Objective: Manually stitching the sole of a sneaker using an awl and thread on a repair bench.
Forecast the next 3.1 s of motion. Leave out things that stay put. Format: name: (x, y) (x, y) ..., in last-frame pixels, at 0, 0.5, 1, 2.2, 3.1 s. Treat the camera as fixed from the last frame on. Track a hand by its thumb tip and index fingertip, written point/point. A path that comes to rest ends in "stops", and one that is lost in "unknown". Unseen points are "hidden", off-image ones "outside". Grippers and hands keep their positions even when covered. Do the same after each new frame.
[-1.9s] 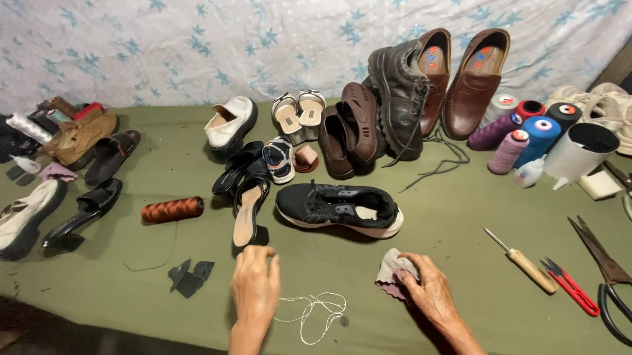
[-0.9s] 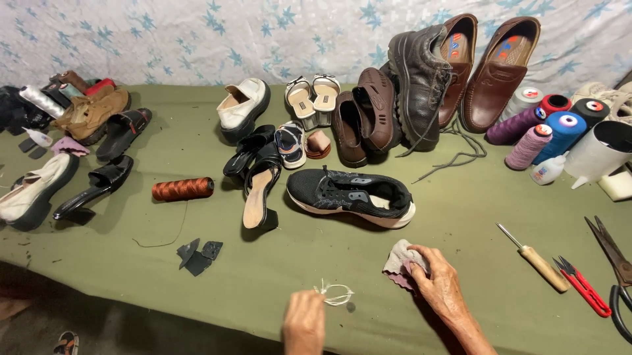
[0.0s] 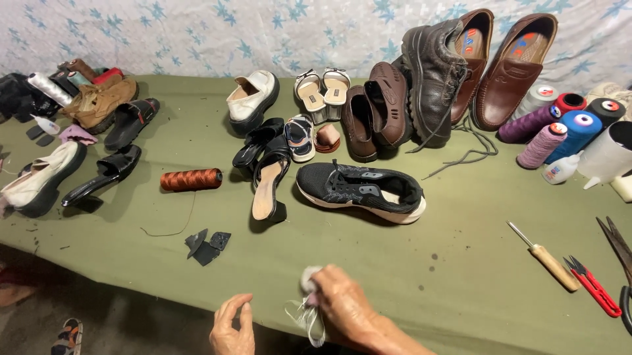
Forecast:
grey and pink cloth: (311, 284) (351, 295) (271, 347) (403, 289) (430, 285)
left hand: (245, 305)/(253, 299) (247, 312)/(253, 306) (228, 316)/(236, 310) (388, 213)/(380, 200) (390, 227)/(382, 224)
right hand: (326, 297)/(307, 296) (354, 304)/(349, 300) (283, 348)/(270, 338) (414, 293)/(405, 274) (554, 272)/(575, 257)

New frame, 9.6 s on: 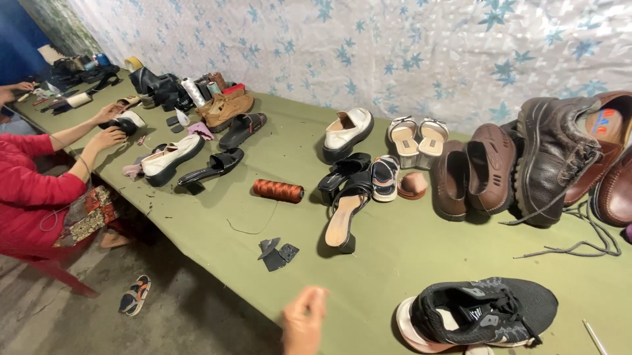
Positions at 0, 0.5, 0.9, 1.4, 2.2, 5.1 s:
black sneaker with white sole: (478, 315) (478, 315) (478, 315) (488, 313) (507, 309) (506, 306)
large white thread spool: (194, 92) (194, 92) (194, 92) (194, 92) (194, 92) (301, 238)
left hand: (316, 294)/(326, 298) (278, 270)/(281, 262) (382, 312)/(382, 297) (438, 330)/(436, 320) (354, 292)/(354, 275) (267, 257)/(277, 240)

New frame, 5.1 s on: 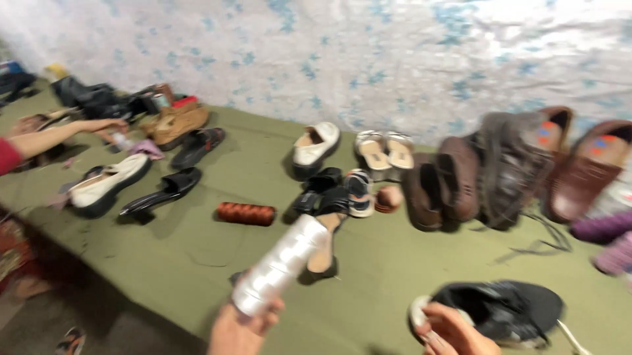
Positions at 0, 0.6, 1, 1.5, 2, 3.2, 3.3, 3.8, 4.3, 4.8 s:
large white thread spool: (279, 266) outside outside outside outside outside outside outside (441, 325) (483, 345)
left hand: (244, 294)/(253, 272) outside/(464, 345) outside/(553, 351) outside/(491, 321) outside/(514, 332) outside outside/(449, 354) outside/(428, 325) (435, 332)/(382, 294) (424, 342)/(413, 318)
right hand: (429, 341)/(427, 316) outside/(553, 349) outside/(568, 350) outside outside outside outside outside outside outside

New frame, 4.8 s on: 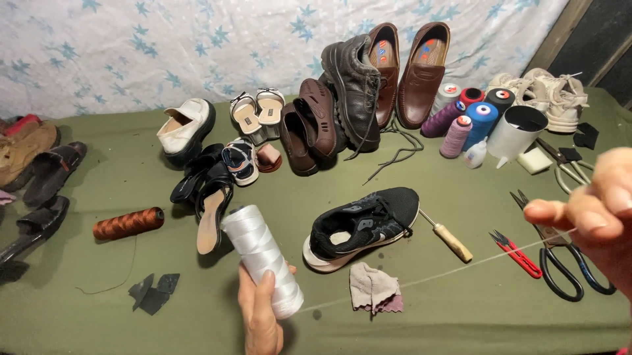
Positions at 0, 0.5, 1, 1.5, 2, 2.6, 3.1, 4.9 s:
large white thread spool: (263, 261) (286, 294) (283, 245) (319, 207) (355, 197) (349, 201) (353, 216) (363, 234)
red thread snips: (516, 254) (516, 254) (516, 254) (516, 254) (516, 254) (508, 250) (429, 288) (386, 291)
left hand: (270, 273)/(270, 256) (277, 311)/(278, 270) (287, 283)/(268, 228) (331, 223)/(302, 186) (369, 213)/(335, 178) (364, 217)/(330, 182) (370, 230)/(333, 197) (373, 248)/(336, 214)
right hand: outside (526, 25)/(513, 53) (573, 155)/(568, 176) (561, 205)/(565, 220) (565, 206)/(571, 201) (514, 263)/(522, 267) (431, 294)/(413, 285) (393, 288)/(370, 302)

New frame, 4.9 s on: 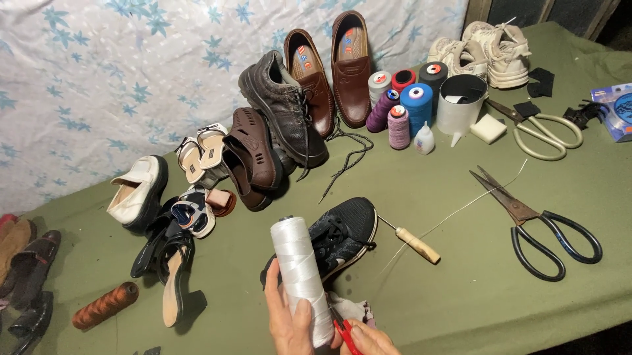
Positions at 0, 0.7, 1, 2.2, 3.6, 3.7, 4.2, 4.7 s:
left hand: (306, 301)/(275, 263) (327, 310)/(270, 268) (327, 312)/(261, 276) (329, 312)/(269, 277) (333, 317)/(285, 281) (332, 317)/(287, 281) (329, 318)/(281, 282) (329, 320)/(280, 285)

